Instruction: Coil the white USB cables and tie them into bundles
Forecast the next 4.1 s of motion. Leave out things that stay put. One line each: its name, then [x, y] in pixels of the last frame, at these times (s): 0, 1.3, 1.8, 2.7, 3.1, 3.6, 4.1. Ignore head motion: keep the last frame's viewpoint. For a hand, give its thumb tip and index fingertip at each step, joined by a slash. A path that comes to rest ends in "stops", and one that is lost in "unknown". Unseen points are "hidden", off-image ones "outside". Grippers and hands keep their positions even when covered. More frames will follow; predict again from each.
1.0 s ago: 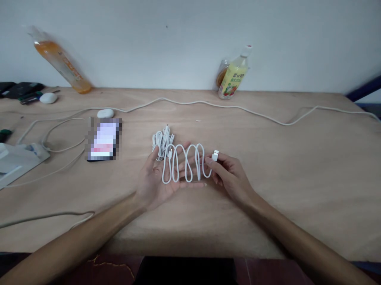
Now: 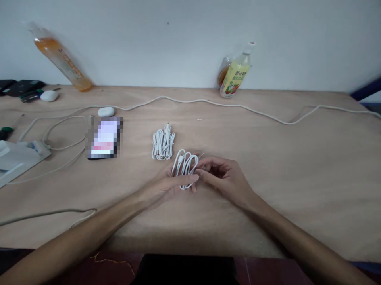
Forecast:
white USB cable: [186, 168] [201, 185] [202, 187] [192, 171] [191, 170] [190, 169] [192, 173]
left hand: [201, 178]/[201, 162] [202, 177]/[201, 192] [199, 178]/[198, 196] [188, 167]/[189, 176] [188, 168]/[189, 183] [185, 166]/[189, 178] [191, 173]/[191, 175]
right hand: [194, 170]/[192, 172] [203, 171]/[202, 185] [200, 174]/[208, 194] [190, 152]/[195, 177] [191, 160]/[194, 176] [194, 156]/[196, 176] [191, 156]/[204, 174]

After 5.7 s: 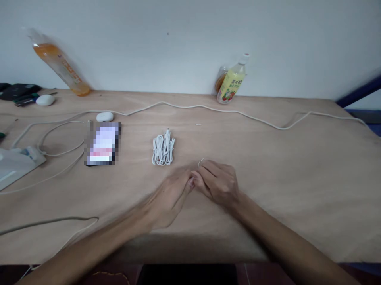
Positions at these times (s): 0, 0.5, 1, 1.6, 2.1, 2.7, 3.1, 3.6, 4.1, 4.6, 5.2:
white USB cable: [193, 180] [192, 189] [193, 190] [193, 192] [192, 193] [191, 193] [196, 176] [186, 164] [184, 164] [192, 169] [194, 171]
white twist tie: [201, 162] [201, 162] [201, 162] [201, 162] hidden hidden hidden [197, 166] [197, 165] [189, 167] [192, 167]
left hand: [195, 181]/[195, 195] [199, 176]/[192, 196] [203, 180]/[196, 198] [203, 180]/[195, 201] [202, 178]/[188, 194] [205, 180]/[194, 193] [201, 173]/[189, 190] [190, 161]/[181, 179] [188, 160]/[182, 179] [194, 168]/[191, 186] [196, 169]/[191, 188]
right hand: [192, 170]/[194, 181] [196, 172]/[198, 186] [195, 176]/[200, 187] [194, 174]/[199, 187] [195, 166]/[198, 182] [193, 169]/[199, 183] [198, 159]/[196, 172] [199, 163]/[202, 167] [203, 169]/[201, 173] [196, 173]/[195, 178] [194, 171]/[206, 172]

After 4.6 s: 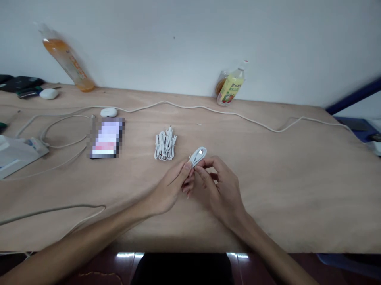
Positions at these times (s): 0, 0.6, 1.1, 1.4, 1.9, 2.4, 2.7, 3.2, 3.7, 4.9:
white USB cable: [193, 162] [195, 164] [199, 174] [198, 175] [194, 167] [190, 162] [189, 160] [188, 162] [188, 163] [187, 174]
white twist tie: [191, 160] [194, 160] [197, 170] [195, 168] [191, 165] [188, 162] [189, 163] [189, 163] [190, 164] hidden
left hand: [197, 160]/[192, 179] [198, 162]/[192, 180] [202, 173]/[190, 189] [202, 174]/[191, 188] [198, 173]/[204, 163] [190, 164]/[189, 166] [189, 161]/[187, 166] [194, 156]/[189, 161] [193, 157]/[187, 161] [196, 163]/[192, 154]
right hand: [197, 166]/[196, 171] [196, 165]/[207, 166] [198, 174]/[196, 162] [194, 175]/[195, 174] [188, 163]/[191, 167] [194, 156]/[196, 172] [188, 166]/[189, 171] [189, 164]/[193, 167] [191, 165]/[191, 173] [188, 177]/[195, 185]

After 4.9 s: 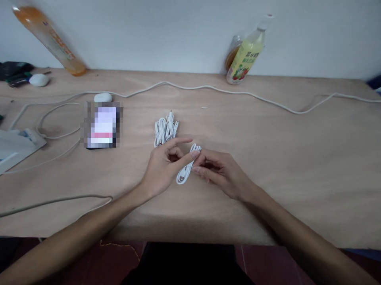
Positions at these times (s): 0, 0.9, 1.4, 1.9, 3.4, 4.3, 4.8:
white USB cable: [189, 165] [192, 156] [198, 153] stops
left hand: [199, 152]/[195, 143] [186, 145]/[197, 138] [199, 158]/[200, 153] [198, 150]/[202, 157] [200, 154]/[197, 155] [199, 153]/[197, 152] [202, 154]/[199, 157]
right hand: [190, 169]/[198, 176] [198, 155]/[199, 162] [201, 155]/[202, 159] [202, 153]/[202, 157] [206, 151]/[201, 155] [201, 151]/[203, 152] [205, 152]/[206, 157]

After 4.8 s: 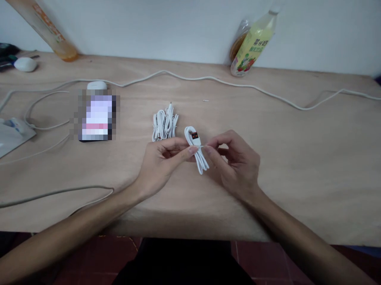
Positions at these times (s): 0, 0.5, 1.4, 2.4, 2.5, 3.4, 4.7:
white USB cable: [196, 149] [199, 152] [201, 157] [201, 157] [201, 155] [198, 151] [196, 168]
white twist tie: [201, 146] [205, 148] [208, 153] [204, 157] [204, 157] [201, 153] [199, 165]
left hand: [203, 149]/[199, 152] [202, 147]/[204, 137] [203, 152]/[202, 127] [204, 156]/[203, 128] [205, 157]/[203, 127] [200, 154]/[201, 128] [202, 161]/[209, 141]
right hand: [205, 147]/[206, 153] [208, 151]/[202, 154] [206, 150]/[198, 152] [200, 156]/[204, 155] [202, 160]/[204, 153] [200, 156]/[202, 152] [197, 168]/[207, 151]

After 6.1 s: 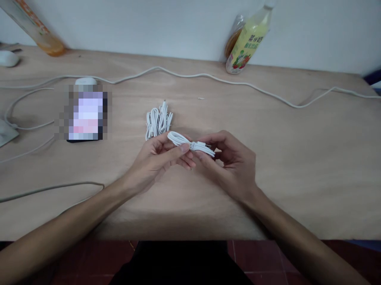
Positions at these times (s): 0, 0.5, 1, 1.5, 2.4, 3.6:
left hand: [196, 146]/[192, 147] [195, 146]/[190, 138] [198, 158]/[189, 150] [196, 157]/[190, 152] [192, 151]/[191, 148] [192, 152]/[192, 149]

